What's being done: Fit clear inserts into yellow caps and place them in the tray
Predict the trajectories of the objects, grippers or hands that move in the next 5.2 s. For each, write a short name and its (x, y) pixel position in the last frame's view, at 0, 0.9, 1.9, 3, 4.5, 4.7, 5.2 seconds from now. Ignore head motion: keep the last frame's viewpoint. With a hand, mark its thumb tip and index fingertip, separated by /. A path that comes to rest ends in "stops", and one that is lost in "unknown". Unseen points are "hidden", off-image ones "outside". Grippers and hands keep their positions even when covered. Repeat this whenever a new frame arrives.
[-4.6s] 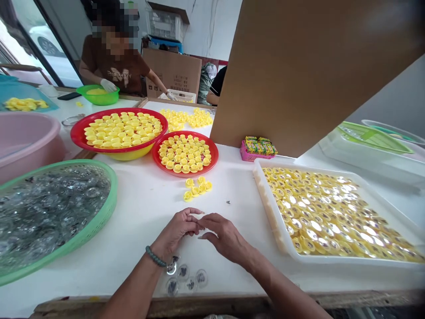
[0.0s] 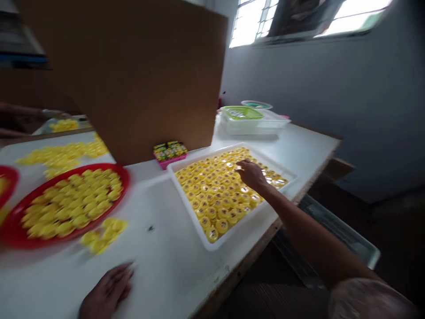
yellow cap: (98, 246) (100, 247) hidden (102, 292) (118, 276) stops
clear insert with picture: (151, 229) hidden (124, 278) (122, 297) (128, 264) stops
right hand: (235, 173)/(233, 167) (150, 246)/(141, 248) (104, 285)/(113, 283) (103, 318)/(98, 305) (117, 281)/(106, 281) (115, 283)/(105, 285) (119, 280)/(110, 285)

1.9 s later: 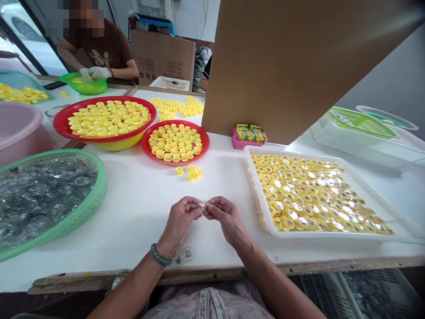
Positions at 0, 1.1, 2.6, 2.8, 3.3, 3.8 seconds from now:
clear insert with picture: (204, 207) (199, 217) (199, 201) (198, 202) (196, 202) (195, 204)
left hand: (204, 208)/(200, 203) (197, 213)/(193, 202) (190, 208)/(197, 197) (190, 206)/(195, 195) (190, 206)/(196, 197) (198, 204)/(196, 199)
right hand: (209, 203)/(208, 206) (200, 221)/(198, 212) (200, 206)/(194, 202) (197, 207)/(192, 204) (198, 207)/(193, 206) (198, 209)/(196, 211)

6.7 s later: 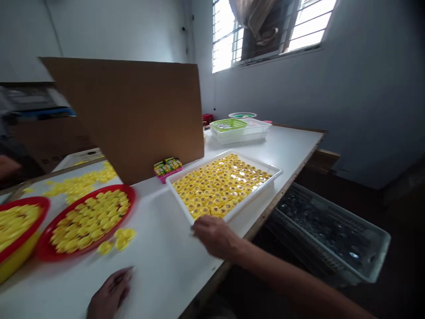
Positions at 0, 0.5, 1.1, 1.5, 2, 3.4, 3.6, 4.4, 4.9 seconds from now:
yellow cap: (129, 234) (129, 234) (133, 244) (132, 269) (130, 279) (123, 279) stops
yellow cap: (120, 233) (120, 233) (119, 243) (118, 251) stops
clear insert with picture: outside outside outside outside hidden (135, 298) (124, 295) (120, 295) (121, 302)
left hand: (131, 276)/(128, 272) (104, 256)/(109, 245) (133, 253)/(132, 234) (129, 274)/(133, 260) (133, 282)/(131, 267) (125, 302)/(128, 294) (115, 299)/(119, 289) (115, 301)/(117, 296) (115, 305)/(118, 298)
right hand: (198, 231)/(196, 231) (171, 302)/(171, 306) (170, 303)/(170, 301) outside (143, 305)/(139, 308) (138, 304)/(135, 291) (121, 306)/(124, 288) (117, 297)/(127, 282) (123, 313)/(115, 294)

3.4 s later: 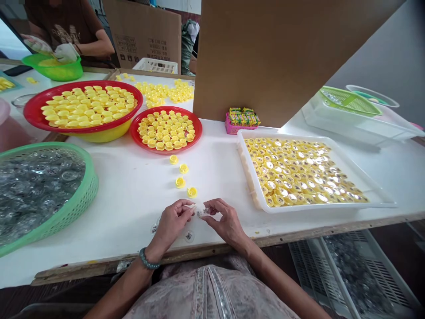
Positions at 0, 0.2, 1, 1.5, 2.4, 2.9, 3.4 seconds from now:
clear insert with picture: (200, 210) (198, 205) (197, 204) (196, 208) (197, 209) (196, 210) (197, 196)
left hand: (197, 210)/(196, 205) (197, 206)/(194, 198) (196, 206)/(193, 202) (196, 209)/(195, 205) (197, 208)/(194, 198) (195, 205)/(191, 196) (189, 193)/(187, 186)
right hand: (204, 217)/(204, 207) (198, 212)/(200, 201) (200, 206)/(204, 199) (199, 217)/(195, 201) (197, 218)/(194, 204) (196, 214)/(193, 207) (193, 202)/(190, 194)

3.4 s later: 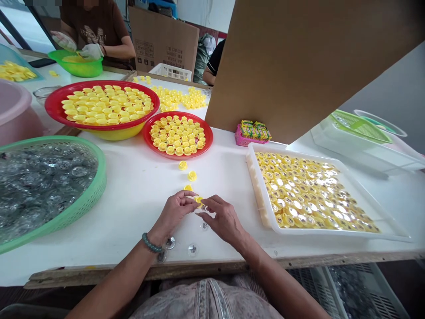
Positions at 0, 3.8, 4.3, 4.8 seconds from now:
right hand: (202, 214)/(199, 204) (344, 206)/(344, 204) (274, 219)/(267, 213) (211, 231)/(206, 233)

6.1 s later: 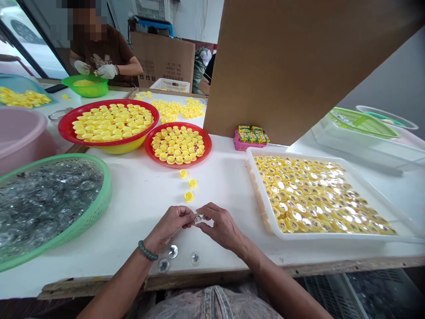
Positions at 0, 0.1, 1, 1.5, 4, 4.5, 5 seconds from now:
yellow cap: (189, 197) (189, 197) (200, 215) (202, 218) (374, 211) (363, 222) hidden
left hand: (197, 215)/(194, 222) (191, 206)/(192, 207) (198, 212)/(200, 215) (200, 212)/(202, 214) unknown
right hand: (198, 224)/(194, 214) (199, 217)/(197, 209) (206, 221)/(203, 212) (204, 220)/(203, 216) (378, 217)/(376, 211) (370, 224)/(371, 224) (377, 214)/(369, 207)

